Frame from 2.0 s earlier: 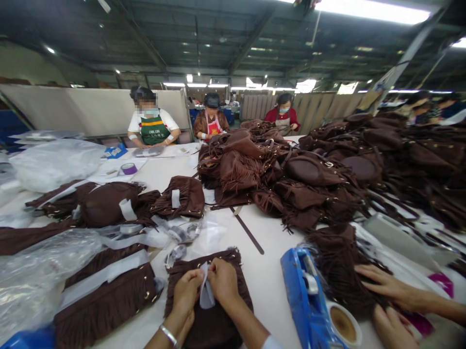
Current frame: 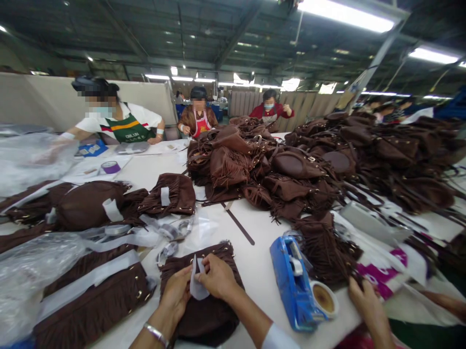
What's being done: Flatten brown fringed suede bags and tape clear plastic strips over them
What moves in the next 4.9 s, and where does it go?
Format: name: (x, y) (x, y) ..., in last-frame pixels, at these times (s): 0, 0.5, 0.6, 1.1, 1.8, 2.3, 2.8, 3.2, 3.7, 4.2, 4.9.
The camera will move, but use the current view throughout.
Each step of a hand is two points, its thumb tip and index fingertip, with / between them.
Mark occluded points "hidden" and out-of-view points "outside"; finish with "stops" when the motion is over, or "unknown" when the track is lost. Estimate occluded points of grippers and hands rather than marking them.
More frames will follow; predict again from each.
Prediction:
right hand: (200, 275)/(203, 266) (213, 266)/(207, 263) (212, 266)/(207, 264) (212, 267)/(208, 266) (212, 267)/(209, 264) (215, 261)/(209, 262) (210, 266)/(210, 268) (212, 267)/(210, 270) (211, 266)/(208, 267) (206, 276)/(205, 271) (205, 270)/(204, 271)

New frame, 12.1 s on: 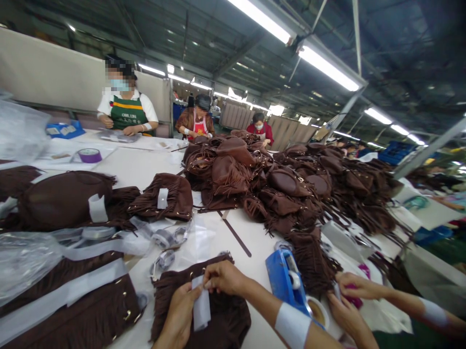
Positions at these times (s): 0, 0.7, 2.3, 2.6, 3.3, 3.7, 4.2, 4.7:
brown fringed suede bag: (204, 308) (204, 308) (197, 306) (198, 322) (202, 322) (205, 315) (208, 320) (203, 319)
piece of clear tape: (203, 282) (203, 279) (199, 288) (197, 290) (199, 294) hidden hidden hidden
left hand: (209, 284)/(208, 286) (210, 285)/(210, 284) (198, 275)/(203, 277) (201, 278)/(204, 285) (201, 278)/(204, 283) (205, 285)/(204, 284) (204, 278)/(205, 286) (209, 297)/(206, 298)
right hand: (206, 288)/(204, 287) (207, 295)/(203, 279) (191, 292)/(194, 300) (198, 289)/(200, 289) (202, 309)/(214, 311) (224, 292)/(222, 292) (229, 298)/(223, 284) (223, 328)/(216, 297)

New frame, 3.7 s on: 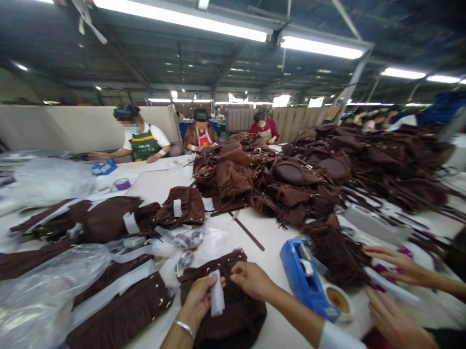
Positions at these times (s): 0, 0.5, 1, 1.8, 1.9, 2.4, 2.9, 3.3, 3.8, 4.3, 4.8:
brown fringed suede bag: (221, 302) (222, 304) (219, 304) (218, 310) (217, 306) (217, 290) (226, 281) (223, 284) (225, 289) (226, 308) (224, 313)
small white wrapping sheet: (216, 293) (219, 290) (218, 293) (222, 289) (222, 289) (222, 289) (222, 289) (222, 289) (222, 289) (231, 299) (223, 292)
left hand: (219, 276)/(218, 275) (215, 269)/(218, 277) (222, 285)/(220, 286) (213, 322)/(215, 292) (211, 321)/(214, 292) (202, 269)/(207, 263) (213, 266)/(220, 267) (224, 250)/(221, 244) (216, 250)/(215, 250) (237, 297)/(234, 277) (225, 315)/(235, 299)
right hand: (232, 279)/(231, 280) (238, 284)/(232, 273) (237, 310)/(229, 285) (237, 315)/(227, 297) (236, 305)/(218, 284) (225, 274)/(213, 264) (238, 246)/(232, 242) (222, 269)/(227, 265) (221, 262)/(227, 263) (228, 266)/(224, 257) (235, 279)/(227, 266)

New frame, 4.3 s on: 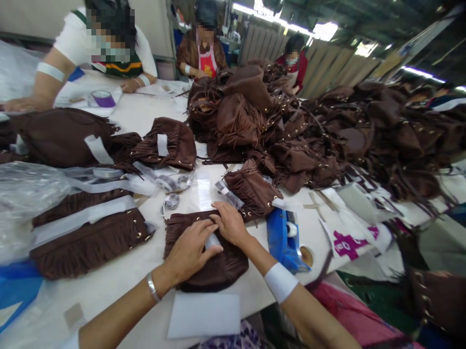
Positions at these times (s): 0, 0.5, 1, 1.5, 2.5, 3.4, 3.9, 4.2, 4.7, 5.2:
small white wrapping sheet: (212, 242) (205, 233) (209, 240) (205, 234) stops
white rectangular foam pad: (205, 315) (205, 315) (195, 326) (181, 328) (206, 284) (205, 285) (229, 274) stops
long translucent plastic strip: (205, 194) (205, 194) (205, 194) (205, 194) (205, 194) (205, 194) (205, 194) (205, 194) (205, 194) (211, 308)
left hand: (219, 245)/(220, 227) (204, 254)/(216, 243) (209, 280)/(216, 247) (176, 275)/(200, 253) (173, 281)/(201, 271) (213, 268)/(214, 244) (199, 258)/(214, 247) (212, 293)/(217, 251) stops
right hand: (214, 215)/(211, 206) (219, 228)/(214, 215) (213, 345)/(204, 323) (200, 338)/(191, 324) (226, 289)/(231, 280) (223, 295)/(224, 272) (225, 292)/(225, 271) (227, 291)/(227, 271) (228, 291)/(229, 270) (214, 343)/(217, 336)

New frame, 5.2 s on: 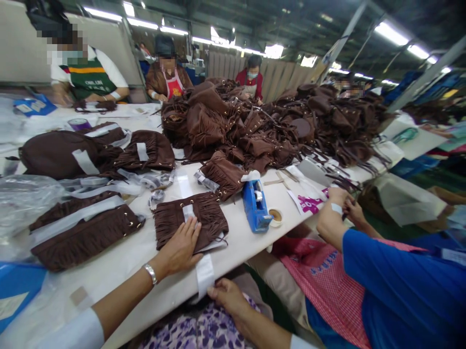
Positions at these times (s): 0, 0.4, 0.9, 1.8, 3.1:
long translucent plastic strip: (205, 277) (198, 291) (195, 298) (204, 309) (195, 239)
left hand: (201, 254)/(201, 225) (199, 253)/(200, 225) (199, 254)/(200, 225) (199, 256)/(200, 227) (190, 253)/(200, 231)
right hand: (206, 289)/(211, 290) (201, 296)/(209, 300) (192, 322)/(194, 305) (212, 300)/(214, 315) (189, 219)/(191, 223)

